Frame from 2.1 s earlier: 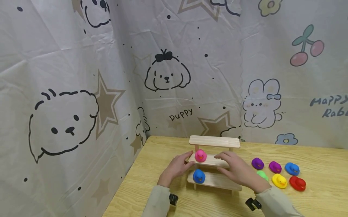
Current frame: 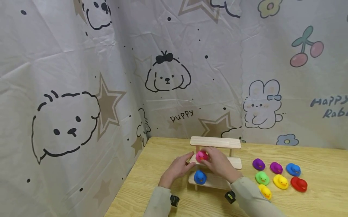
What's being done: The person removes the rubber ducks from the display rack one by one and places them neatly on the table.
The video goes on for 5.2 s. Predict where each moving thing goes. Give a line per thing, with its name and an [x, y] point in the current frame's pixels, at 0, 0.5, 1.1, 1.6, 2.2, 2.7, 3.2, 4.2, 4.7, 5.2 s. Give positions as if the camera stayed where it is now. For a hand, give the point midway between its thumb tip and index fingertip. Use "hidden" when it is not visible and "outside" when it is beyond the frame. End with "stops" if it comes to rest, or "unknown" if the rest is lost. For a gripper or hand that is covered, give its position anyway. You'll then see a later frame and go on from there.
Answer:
pink rubber duck: [202, 157] [206, 158] [219, 161] [237, 166] [259, 172] [270, 178] [282, 185] [283, 196] [282, 195] [281, 194]
right hand: [199, 156] [204, 156] [217, 160] [235, 165] [256, 171] [265, 176] [277, 184] [277, 198] [276, 196] [275, 195]

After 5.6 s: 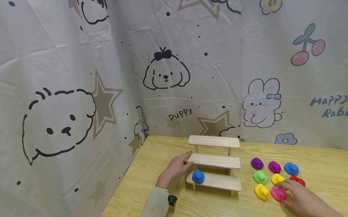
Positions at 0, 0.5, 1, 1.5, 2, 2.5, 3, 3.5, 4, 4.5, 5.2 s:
right hand: [272, 193] [268, 190] [259, 186] [247, 184] [236, 183] [228, 183] [219, 181] [204, 178] [198, 175] [195, 176] [198, 178]

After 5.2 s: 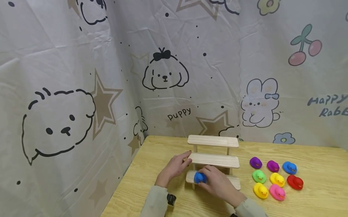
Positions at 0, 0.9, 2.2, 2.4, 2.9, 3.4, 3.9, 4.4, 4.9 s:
blue rubber duck: [200, 178] [216, 178] [258, 173] [265, 175] [282, 180] [293, 186] [297, 193] [299, 199] [297, 199]
right hand: [197, 177] [212, 177] [254, 172] [260, 174] [276, 179] [285, 184] [290, 192] [291, 198] [291, 200]

